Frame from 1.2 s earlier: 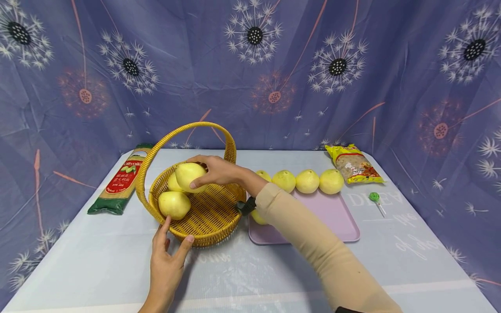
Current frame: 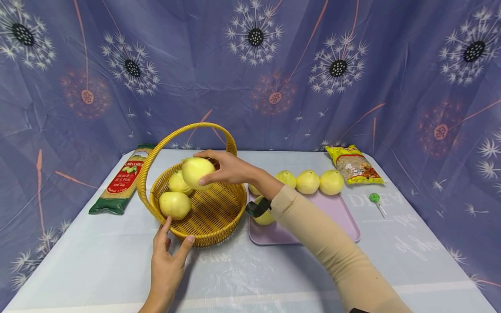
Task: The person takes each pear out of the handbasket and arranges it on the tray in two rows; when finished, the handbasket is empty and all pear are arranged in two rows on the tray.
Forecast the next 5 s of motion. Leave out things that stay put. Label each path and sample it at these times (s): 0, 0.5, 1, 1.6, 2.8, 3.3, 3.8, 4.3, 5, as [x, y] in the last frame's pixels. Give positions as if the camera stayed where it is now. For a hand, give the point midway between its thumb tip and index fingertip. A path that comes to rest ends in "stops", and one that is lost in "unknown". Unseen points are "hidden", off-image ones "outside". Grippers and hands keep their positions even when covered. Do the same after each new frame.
yellow pear: [198, 173] [203, 171] [211, 169] [219, 169] [246, 169] [255, 171] [265, 174] [275, 179] [287, 187]
right hand: [195, 169] [200, 166] [209, 163] [217, 163] [243, 163] [254, 168] [264, 171] [275, 176] [287, 185]

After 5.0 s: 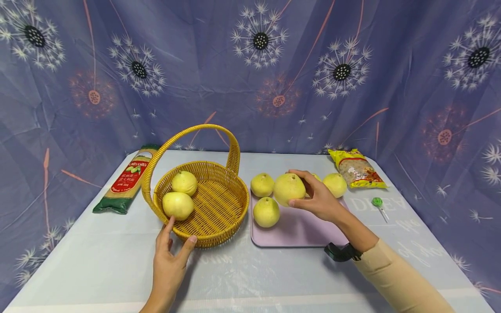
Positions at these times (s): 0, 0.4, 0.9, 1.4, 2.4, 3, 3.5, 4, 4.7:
yellow pear: [290, 189] [294, 192] [297, 197] [298, 203] [296, 211] [295, 213] stops
right hand: [290, 187] [293, 190] [297, 195] [298, 201] [296, 210] [294, 211] [293, 210] [293, 210] [293, 205]

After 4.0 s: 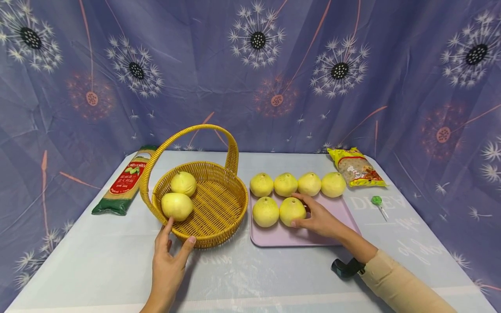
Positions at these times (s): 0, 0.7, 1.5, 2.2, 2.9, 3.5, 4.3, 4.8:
right hand: [292, 209] [292, 205] [279, 195] [252, 189] [230, 185] [209, 179] [187, 170] [174, 171]

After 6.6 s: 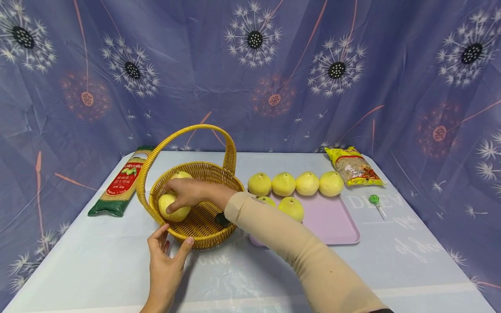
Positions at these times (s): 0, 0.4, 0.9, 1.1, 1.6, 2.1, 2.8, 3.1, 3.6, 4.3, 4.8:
yellow pear: [174, 207] [174, 207] [177, 209] [177, 210] [178, 211] [178, 210] [174, 204] [173, 200] [177, 192] [186, 183] [195, 178]
right hand: [161, 202] [161, 206] [165, 209] [167, 211] [171, 213] [172, 213] [168, 205] [167, 201] [171, 194] [182, 183] [191, 176]

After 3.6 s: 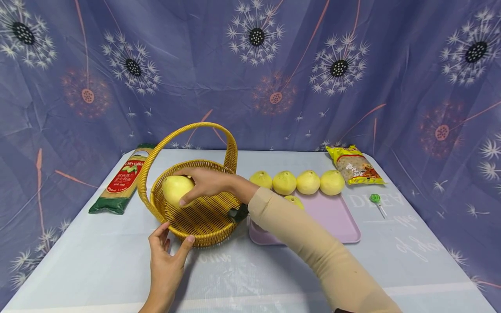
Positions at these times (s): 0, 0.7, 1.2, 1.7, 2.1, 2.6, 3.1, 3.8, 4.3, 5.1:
yellow pear: [179, 190] [188, 182] [196, 176] [206, 170] [216, 166] [231, 165] [248, 166] [275, 173] [291, 179] [312, 187]
right hand: [172, 192] [183, 181] [192, 174] [203, 167] [213, 163] [228, 162] [246, 163] [275, 170] [291, 176] [313, 185]

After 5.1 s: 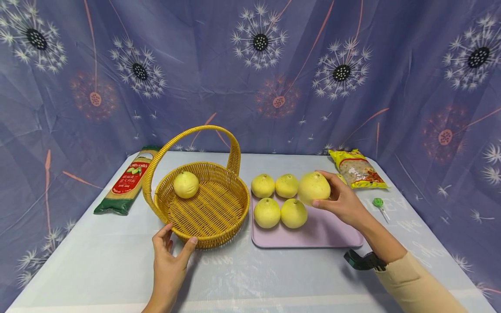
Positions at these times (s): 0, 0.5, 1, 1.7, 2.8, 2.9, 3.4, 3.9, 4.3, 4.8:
yellow pear: [314, 190] [322, 196] [325, 202] [325, 209] [322, 214] stops
right hand: [316, 188] [324, 195] [328, 201] [326, 208] [323, 213] stops

